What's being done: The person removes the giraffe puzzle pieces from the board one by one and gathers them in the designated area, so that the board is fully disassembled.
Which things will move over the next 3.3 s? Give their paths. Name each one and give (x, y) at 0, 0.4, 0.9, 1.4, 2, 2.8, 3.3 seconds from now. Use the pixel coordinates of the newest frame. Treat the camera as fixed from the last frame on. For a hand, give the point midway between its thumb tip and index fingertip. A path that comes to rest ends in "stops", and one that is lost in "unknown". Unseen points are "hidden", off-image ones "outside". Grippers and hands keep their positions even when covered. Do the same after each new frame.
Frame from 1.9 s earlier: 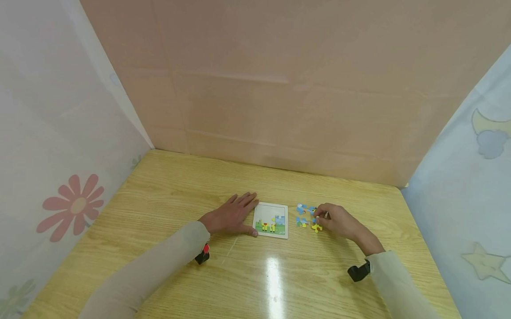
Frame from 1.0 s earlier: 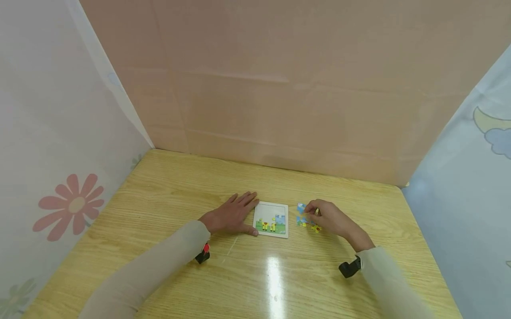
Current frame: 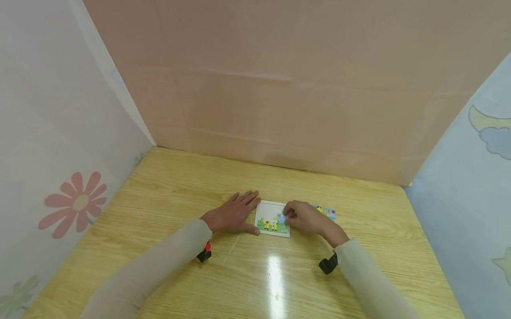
light blue puzzle piece: (281, 218) (282, 218) (282, 219) (283, 218) (292, 214) (317, 220) (329, 224)
right hand: (288, 221) (288, 223) (286, 223) (287, 224) (299, 219) (323, 221) (336, 226)

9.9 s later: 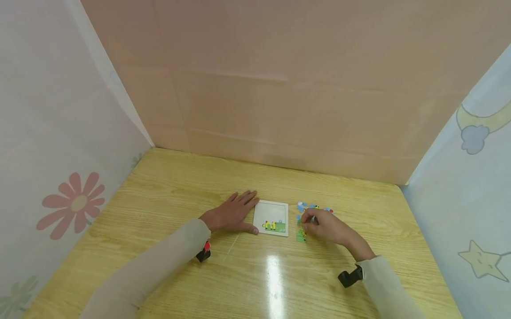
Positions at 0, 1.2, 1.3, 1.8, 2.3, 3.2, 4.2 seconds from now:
right hand: (308, 227) (280, 227) (279, 227) (276, 231) (275, 231) (275, 231) (278, 225)

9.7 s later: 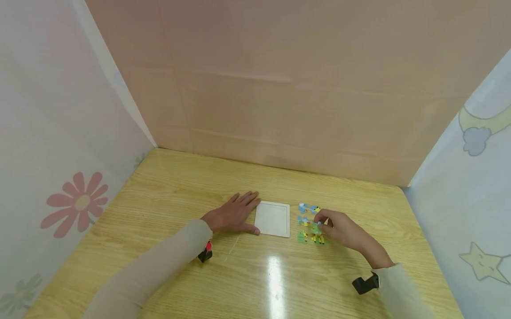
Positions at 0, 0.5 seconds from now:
green puzzle piece with blue tab: (316, 229) (332, 236)
right hand: (322, 227) (336, 235)

